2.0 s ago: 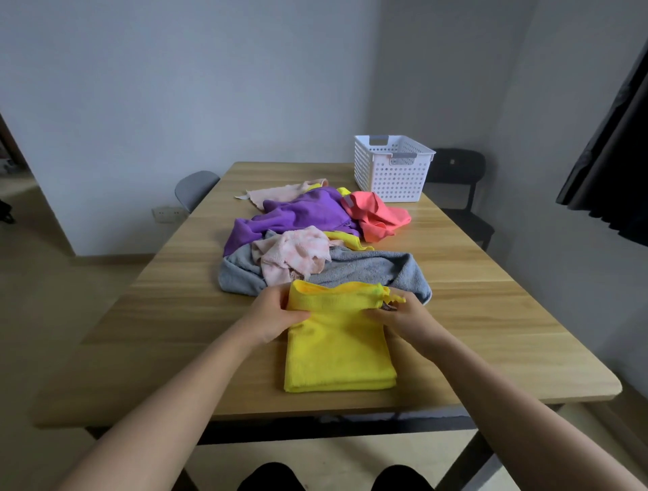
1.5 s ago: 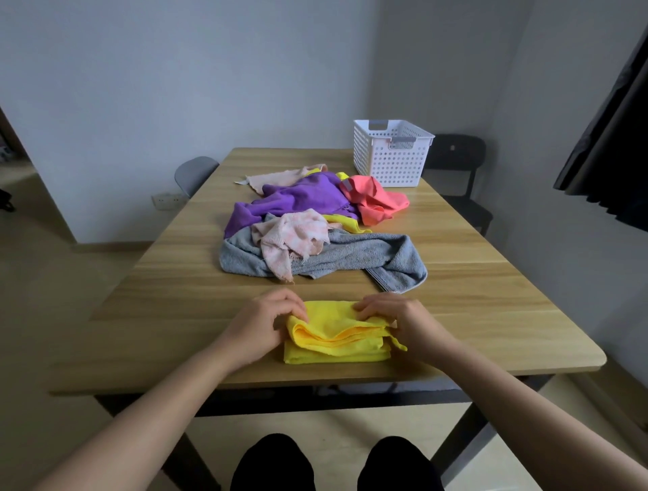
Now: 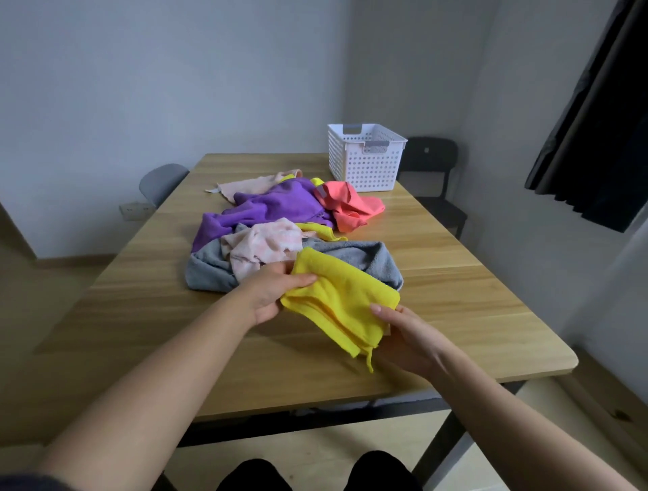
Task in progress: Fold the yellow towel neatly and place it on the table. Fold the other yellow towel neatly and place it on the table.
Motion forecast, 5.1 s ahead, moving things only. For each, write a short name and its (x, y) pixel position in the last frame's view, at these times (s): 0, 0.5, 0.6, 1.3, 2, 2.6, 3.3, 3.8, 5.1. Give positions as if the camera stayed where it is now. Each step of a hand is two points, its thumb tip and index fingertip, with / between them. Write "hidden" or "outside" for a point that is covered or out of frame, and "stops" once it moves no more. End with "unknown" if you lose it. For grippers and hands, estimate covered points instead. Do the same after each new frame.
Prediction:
yellow towel: (341, 300) (454, 243) (456, 238) (436, 264) (440, 267) (451, 260) (449, 272) (454, 267) (454, 267)
left hand: (317, 280)/(321, 269) (406, 233)/(417, 223) (417, 228)/(427, 221) (397, 237)/(410, 239) (394, 243)/(401, 238) (439, 241)/(436, 236) (427, 257)/(419, 239) (354, 257)/(361, 247) (277, 261)/(282, 259)
right hand: (366, 313)/(342, 303) (468, 251)/(467, 239) (474, 256)/(464, 232) (446, 260)/(436, 246) (446, 251)/(453, 253) (457, 242)/(451, 246) (446, 249)/(446, 236) (403, 244)/(413, 220) (340, 241)/(342, 243)

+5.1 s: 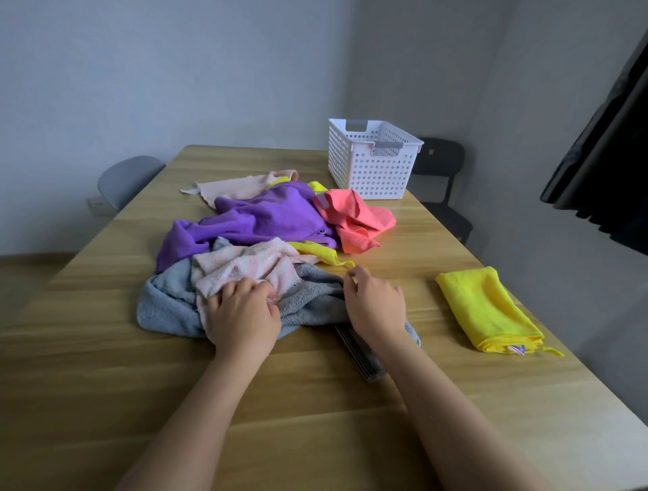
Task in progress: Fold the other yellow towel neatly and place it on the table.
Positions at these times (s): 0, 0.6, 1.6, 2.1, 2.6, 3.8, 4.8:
yellow towel: (318, 252) (306, 213) (318, 193) (279, 208) (328, 288) (296, 393) (306, 348)
left hand: (266, 299)/(272, 294) (288, 293)/(271, 294) (306, 141)/(323, 140) unknown
right hand: (350, 274)/(351, 275) (366, 203)/(359, 206) (347, 212)/(336, 203) (357, 201)/(352, 211) (377, 260)/(370, 266) (355, 372)/(356, 379) (396, 239)/(383, 251)

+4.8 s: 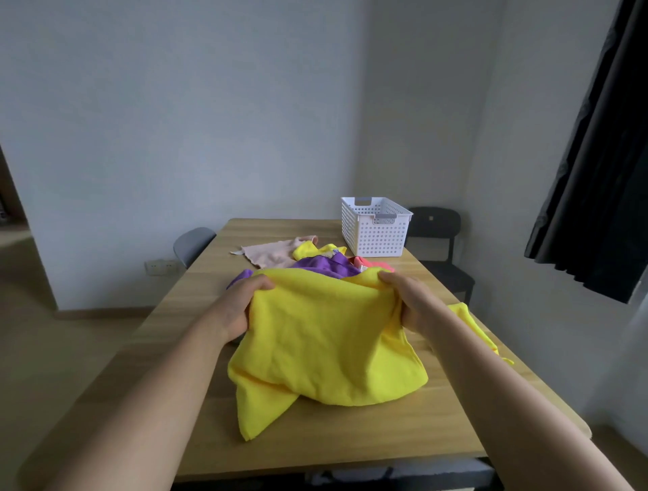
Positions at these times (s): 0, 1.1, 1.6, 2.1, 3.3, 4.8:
yellow towel: (324, 339) (322, 361) (323, 330) (337, 319) (339, 350) (371, 347)
left hand: (280, 288)/(284, 284) (298, 307)/(302, 299) (295, 279)/(283, 276) (260, 301)/(263, 293) (262, 316)/(255, 321) (387, 279)/(372, 273)
right hand: (375, 271)/(369, 280) (341, 315)/(334, 311) (377, 282)/(370, 286) (424, 262)/(411, 262) (411, 280)/(406, 287) (395, 275)/(384, 281)

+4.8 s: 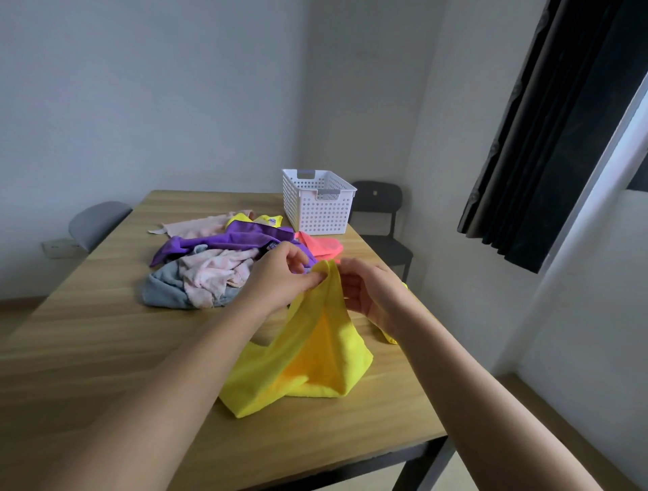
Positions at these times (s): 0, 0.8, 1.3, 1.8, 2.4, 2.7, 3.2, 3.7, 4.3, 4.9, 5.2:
yellow towel: (307, 349) (317, 349) (323, 300) (337, 252) (336, 251) (338, 226) (319, 270) (341, 258) (352, 260) (355, 272) (352, 260)
left hand: (326, 270)/(309, 263) (347, 280)/(317, 274) (314, 273)/(303, 269) (293, 185)/(286, 175) (299, 167)/(300, 172) (300, 164)/(300, 174) (286, 175)/(282, 191) (322, 183)/(323, 192) (347, 183)/(341, 197) (331, 213)/(337, 221) (331, 290)/(332, 275)
right hand: (334, 266)/(322, 273) (350, 269)/(344, 278) (376, 214)/(366, 221) (405, 172)/(396, 178) (396, 189)/(387, 195) (395, 178)/(387, 185) (376, 184)/(367, 192) (398, 197)/(381, 203) (366, 203)/(365, 207) (353, 200)/(352, 205) (370, 186)/(369, 196)

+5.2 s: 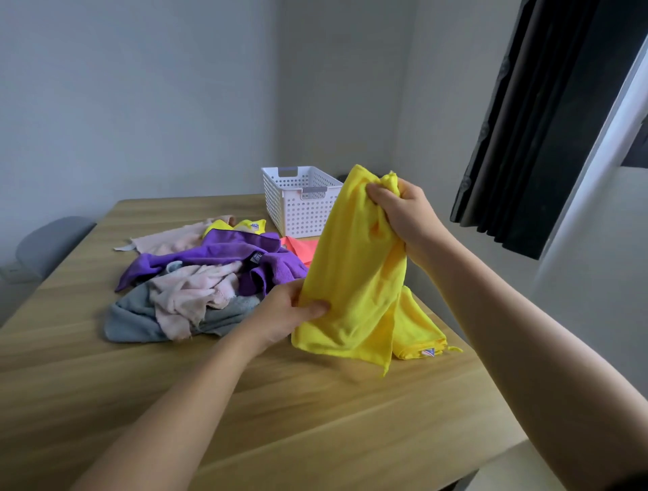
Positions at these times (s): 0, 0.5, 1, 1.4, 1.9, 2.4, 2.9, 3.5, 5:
yellow towel: (352, 273) (365, 287) (356, 289) (347, 277) (357, 298) (358, 330) (348, 343) (352, 347) (314, 368)
left hand: (330, 310)/(330, 292) (312, 299)/(307, 293) (303, 201)/(304, 205) (282, 187)/(293, 181) (315, 201)/(329, 180) (357, 218)/(353, 213) (358, 227)/(349, 228) (364, 234)/(344, 237) (269, 253)/(267, 260)
right hand: (368, 184)/(368, 196) (364, 201)/(362, 211) (381, 192)/(379, 212) (403, 188)/(377, 202) (390, 195)/(382, 207) (382, 195)/(362, 217) (364, 226)/(349, 238) (371, 226)/(357, 241) (366, 262)/(357, 272)

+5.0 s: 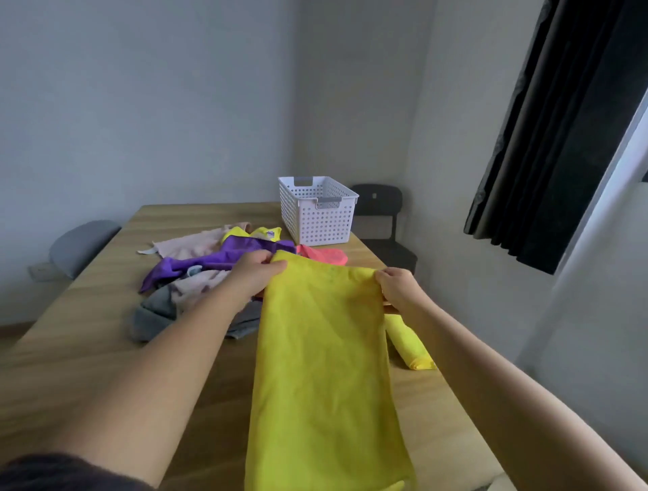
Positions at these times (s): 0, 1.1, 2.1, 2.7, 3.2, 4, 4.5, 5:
yellow towel: (326, 375) (313, 411) (314, 414) (315, 418) (314, 418) (308, 417) (319, 400) (317, 419)
left hand: (286, 261)/(284, 268) (243, 444)/(251, 444) (256, 420)/(264, 410) (279, 380)/(291, 353) (304, 413)/(293, 360) (255, 375)/(240, 376) (283, 367)/(282, 364) (287, 406)/(284, 391)
right hand: (380, 272)/(370, 283) (383, 447)/(372, 443) (374, 432)/(368, 426) (355, 391)/(344, 363) (323, 436)/(335, 380) (293, 362)/(300, 355) (334, 349)/(329, 346) (345, 400)/(342, 378)

